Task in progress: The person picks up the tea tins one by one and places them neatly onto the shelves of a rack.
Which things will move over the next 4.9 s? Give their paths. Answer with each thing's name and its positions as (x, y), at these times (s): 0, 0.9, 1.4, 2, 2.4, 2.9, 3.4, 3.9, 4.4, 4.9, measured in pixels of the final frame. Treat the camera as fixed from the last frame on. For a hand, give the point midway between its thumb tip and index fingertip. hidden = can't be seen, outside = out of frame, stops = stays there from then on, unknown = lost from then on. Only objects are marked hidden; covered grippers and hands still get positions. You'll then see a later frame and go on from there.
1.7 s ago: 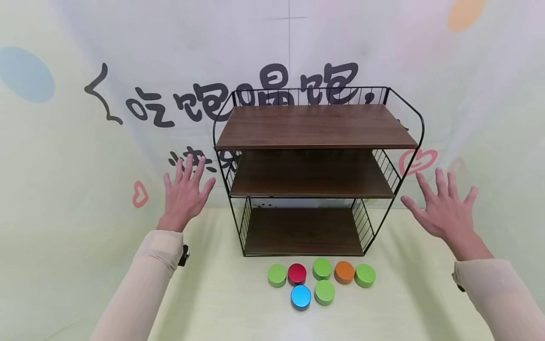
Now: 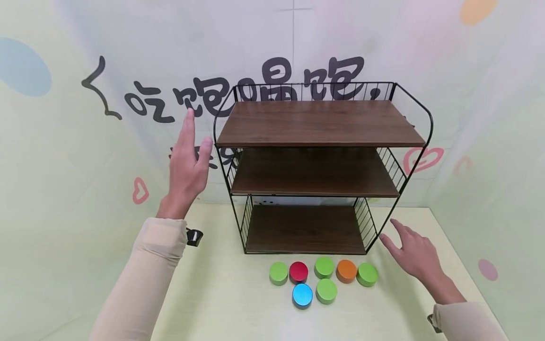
round green tea tin: (367, 274) (367, 274) (367, 274) (367, 273) (367, 272) (367, 273) (368, 270) (369, 266) (371, 261) (371, 254)
left hand: (193, 123) (226, 124) stops
right hand: (380, 227) (364, 258) (358, 268) (358, 272) (358, 272) (357, 273) (359, 270) (360, 266) (362, 262) (361, 255)

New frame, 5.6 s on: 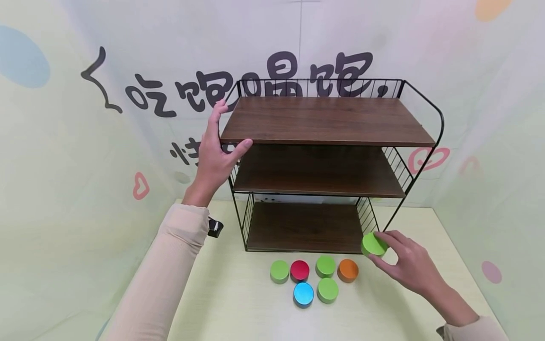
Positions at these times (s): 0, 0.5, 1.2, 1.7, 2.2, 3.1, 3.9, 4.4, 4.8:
round green tea tin: (375, 244) (375, 235) (385, 221) (394, 207) (402, 186) (419, 144) (426, 123) (420, 122) (420, 121)
right hand: (364, 244) (366, 236) (377, 223) (386, 207) (393, 187) (412, 145) (417, 123) stops

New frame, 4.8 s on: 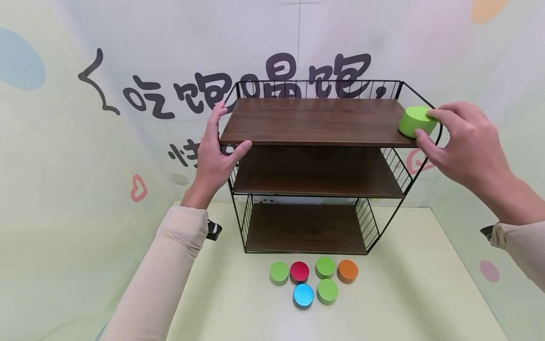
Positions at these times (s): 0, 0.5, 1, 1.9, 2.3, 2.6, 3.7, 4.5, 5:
right hand: (415, 124) (417, 124) (427, 136) (387, 205) (365, 231) (357, 244) (342, 264) (339, 270) (339, 270)

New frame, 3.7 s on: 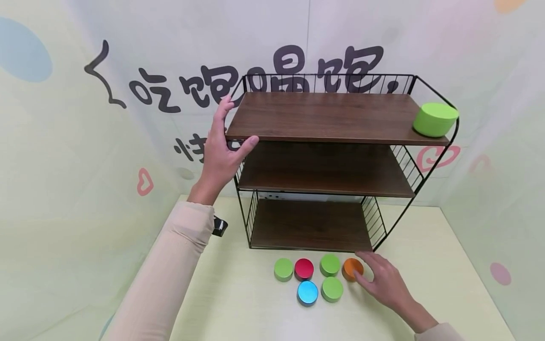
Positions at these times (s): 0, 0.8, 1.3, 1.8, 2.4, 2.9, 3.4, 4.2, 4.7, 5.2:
round orange tea tin: (353, 269) (354, 269) (354, 268) (354, 269) (355, 268) (357, 263) (358, 261) (361, 252) (363, 241) (366, 232)
right hand: (348, 263) (344, 268) (344, 269) (344, 268) (346, 268) (348, 263) (349, 261) (348, 252) (352, 241) (354, 232)

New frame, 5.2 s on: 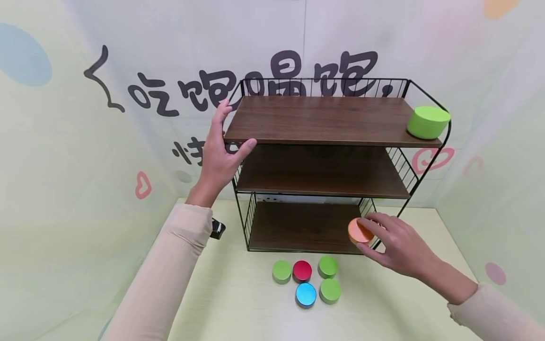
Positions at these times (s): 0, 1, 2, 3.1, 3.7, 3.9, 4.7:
round orange tea tin: (361, 231) (376, 202) (387, 167) (398, 128) (399, 121) stops
right hand: (350, 232) (366, 203) (378, 170) (388, 130) (388, 124) (388, 121) (390, 120)

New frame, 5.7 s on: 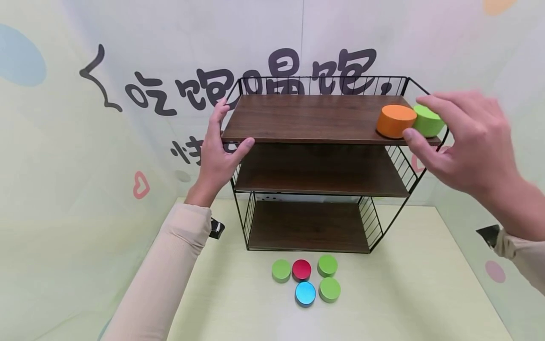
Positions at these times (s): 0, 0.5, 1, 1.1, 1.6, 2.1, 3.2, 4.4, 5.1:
right hand: (405, 118) (379, 161) (360, 194) (357, 197) (344, 215) (337, 228) (324, 270) (321, 287) (320, 287)

